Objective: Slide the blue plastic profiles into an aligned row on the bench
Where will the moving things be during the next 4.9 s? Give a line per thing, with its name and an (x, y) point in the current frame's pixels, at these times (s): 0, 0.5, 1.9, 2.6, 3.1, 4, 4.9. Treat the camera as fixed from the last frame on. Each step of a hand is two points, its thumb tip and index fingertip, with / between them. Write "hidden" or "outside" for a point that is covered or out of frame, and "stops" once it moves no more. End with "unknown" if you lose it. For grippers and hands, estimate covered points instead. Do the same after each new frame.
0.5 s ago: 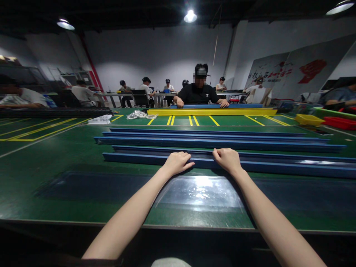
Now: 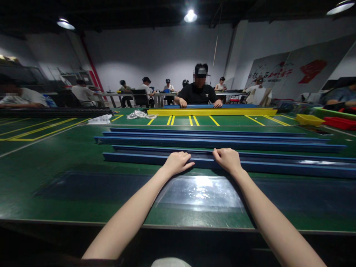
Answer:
long blue plastic channel profile: (228, 161) (228, 161) (227, 161) (240, 161) stops
right hand: (214, 150)/(217, 158) (214, 150)/(217, 158) (208, 149)/(211, 157) (228, 148)/(228, 156) (217, 150)/(220, 158) (206, 162)/(215, 166) (203, 165)/(210, 166)

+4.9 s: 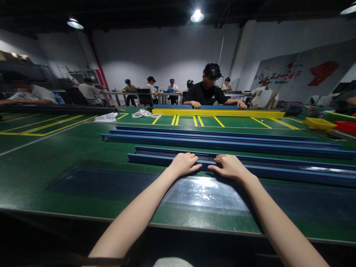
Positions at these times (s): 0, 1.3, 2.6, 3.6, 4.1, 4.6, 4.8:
left hand: (201, 166)/(194, 163) (201, 165)/(194, 163) (190, 165)/(185, 160) (190, 165)/(185, 162) (191, 165)/(183, 163) (179, 165)/(178, 159) (172, 164)/(171, 159)
right hand: (209, 166)/(216, 168) (206, 165)/(212, 168) (216, 166)/(223, 169) (207, 166)/(209, 164) (207, 166)/(208, 165) (195, 165)/(202, 165) (188, 165)/(193, 164)

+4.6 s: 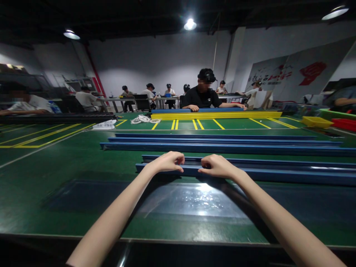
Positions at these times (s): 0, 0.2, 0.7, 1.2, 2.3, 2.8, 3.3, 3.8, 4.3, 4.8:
left hand: (183, 172)/(182, 166) (176, 171)/(174, 166) (170, 171)/(167, 166) (171, 170)/(167, 167) (171, 171)/(167, 167) (163, 170)/(160, 166) (162, 170)/(157, 167) (163, 170)/(155, 166) (163, 170)/(153, 166) (163, 170)/(154, 169)
right hand: (200, 171)/(207, 170) (192, 171)/(198, 170) (183, 171)/(185, 167) stops

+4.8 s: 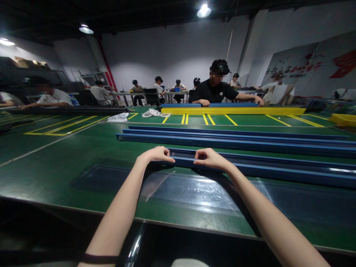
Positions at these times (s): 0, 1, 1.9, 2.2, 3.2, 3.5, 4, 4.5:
long blue plastic channel profile: (266, 168) (268, 168) (277, 168) (276, 169) (272, 168) (263, 164) (249, 162) (238, 160)
left hand: (175, 162)/(166, 161) (186, 164)/(181, 162) (218, 168)/(209, 165) (226, 168)/(216, 162) (213, 167)/(208, 163) (222, 164)/(220, 163) (205, 158)/(205, 160) (200, 158)/(201, 159)
right hand: (194, 163)/(197, 162) (193, 163)/(196, 165) (222, 168)/(225, 169) (236, 169)/(240, 171) (247, 166)/(253, 168) (236, 163)/(241, 164) (236, 163)/(240, 163) (243, 161)/(246, 163)

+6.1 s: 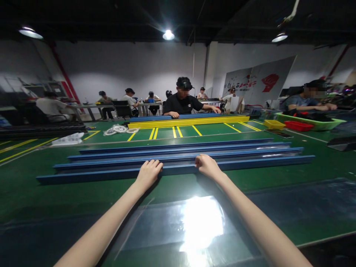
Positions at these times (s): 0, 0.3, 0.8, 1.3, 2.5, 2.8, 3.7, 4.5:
long blue plastic channel profile: (183, 147) (183, 147) (183, 147) (183, 147) (184, 145) (183, 145) (181, 169) (182, 175)
left hand: (159, 168)/(160, 170) (160, 170)/(156, 171) (158, 170)/(157, 169) (157, 169)/(156, 167) (171, 146)/(169, 142) (171, 146)/(166, 143) (171, 174)/(162, 158) (166, 184)/(159, 168)
right hand: (201, 166)/(197, 167) (199, 165)/(198, 166) (199, 165)/(198, 166) (196, 162)/(195, 163) (181, 145)/(184, 144) (181, 144)/(187, 144) (191, 171)/(196, 157) (184, 181)/(190, 168)

